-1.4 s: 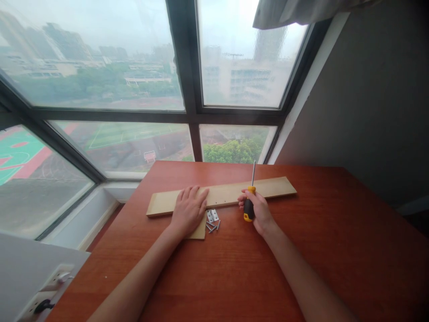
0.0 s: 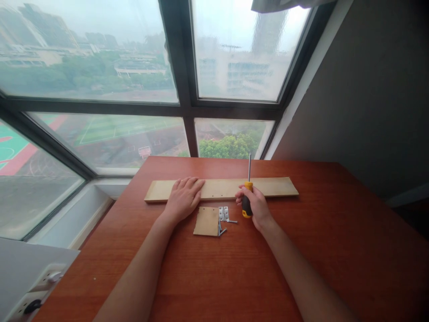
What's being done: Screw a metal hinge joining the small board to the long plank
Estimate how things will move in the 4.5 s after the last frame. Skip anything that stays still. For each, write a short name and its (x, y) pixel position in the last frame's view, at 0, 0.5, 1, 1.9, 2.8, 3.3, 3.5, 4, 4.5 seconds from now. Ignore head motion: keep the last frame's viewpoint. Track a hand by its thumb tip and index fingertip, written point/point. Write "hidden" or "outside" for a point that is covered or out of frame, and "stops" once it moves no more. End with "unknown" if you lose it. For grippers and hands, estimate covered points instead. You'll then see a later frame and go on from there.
metal hinge: (224, 213) (224, 213) (224, 213) (226, 213) (228, 209) (229, 196) stops
left hand: (199, 192)/(205, 182) (204, 199)/(209, 191) (213, 231)/(217, 214) (221, 216)/(223, 214) (225, 210)/(227, 213) (231, 198)/(228, 196) (228, 200)/(228, 191) (224, 199)/(225, 196) (226, 199)/(226, 192)
right hand: (242, 186)/(242, 188) (241, 187)/(238, 189) (243, 186)/(240, 187) (243, 186)/(240, 185) (238, 190)/(238, 189) (233, 193)/(236, 194) stops

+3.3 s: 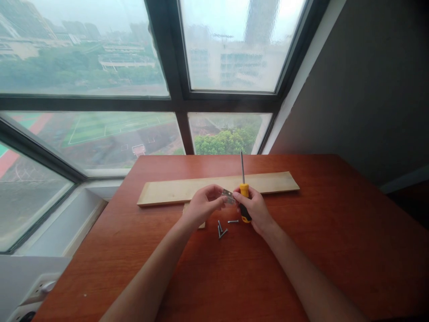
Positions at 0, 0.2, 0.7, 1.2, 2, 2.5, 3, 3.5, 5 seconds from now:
metal hinge: (229, 196) (229, 195) (228, 197) (226, 196) (225, 197) (224, 199) (224, 201) (219, 198) (216, 199)
left hand: (230, 198)/(227, 196) (227, 201)/(227, 190) (224, 199)/(224, 196) (225, 200)/(225, 192) (226, 200)/(225, 197) (224, 194)/(221, 199) (223, 202)/(224, 201) (212, 196)/(217, 196) (210, 195)/(214, 198)

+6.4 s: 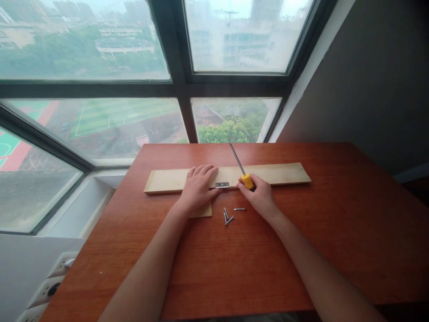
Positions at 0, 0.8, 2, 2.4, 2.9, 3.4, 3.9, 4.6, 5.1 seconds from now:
left hand: (220, 189)/(220, 170) (220, 193)/(222, 175) (223, 193)/(222, 174) (224, 191)/(221, 174) (222, 192)/(224, 181) (224, 190)/(225, 192) (224, 189)/(225, 192) (226, 228)/(225, 220) (226, 216)/(228, 218)

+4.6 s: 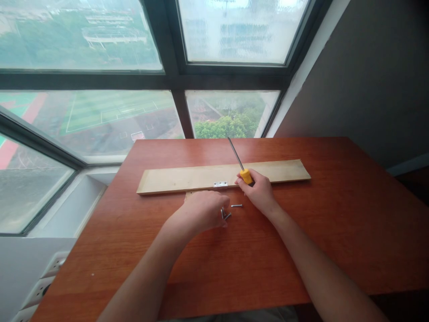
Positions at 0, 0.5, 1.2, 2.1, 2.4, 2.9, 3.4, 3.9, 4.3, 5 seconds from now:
silver screw: (223, 216) hidden hidden (214, 179) (215, 181) stops
left hand: (224, 225)/(222, 217) (224, 213)/(225, 215) (217, 199)/(219, 208) (214, 177)/(219, 178) (214, 180)/(219, 181) (215, 182)/(218, 184) (215, 183)/(219, 182) (225, 214)/(224, 214) (220, 211)/(224, 215) (219, 205)/(221, 213)

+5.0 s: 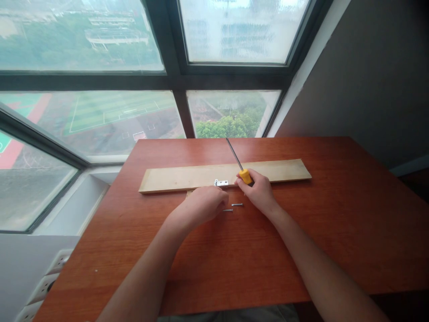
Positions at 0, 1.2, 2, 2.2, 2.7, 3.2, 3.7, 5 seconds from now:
left hand: (220, 204)/(222, 212) (238, 209)/(238, 211) (238, 205)/(240, 205) (240, 204)/(241, 204) (245, 204)/(247, 203) (228, 178)/(231, 178) (223, 179)/(227, 178) (218, 188)/(215, 169)

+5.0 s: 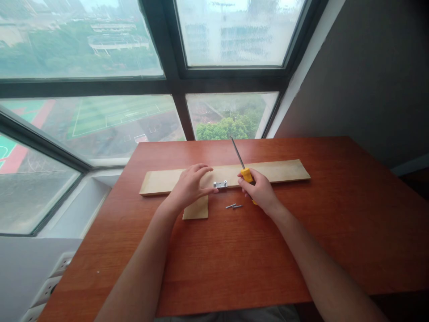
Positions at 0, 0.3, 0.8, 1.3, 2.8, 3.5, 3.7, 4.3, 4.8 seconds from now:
yellow and black screwdriver: (247, 174) (247, 175) (249, 164) hidden (222, 158) (223, 159) (226, 155) (234, 156) (235, 155)
left hand: (217, 190)/(214, 170) (214, 192)/(215, 172) (215, 189)/(217, 172) (213, 189)/(216, 174) (206, 191)/(207, 171) stops
right hand: (239, 180)/(239, 178) (245, 186)/(240, 175) (244, 175)/(245, 164) unknown

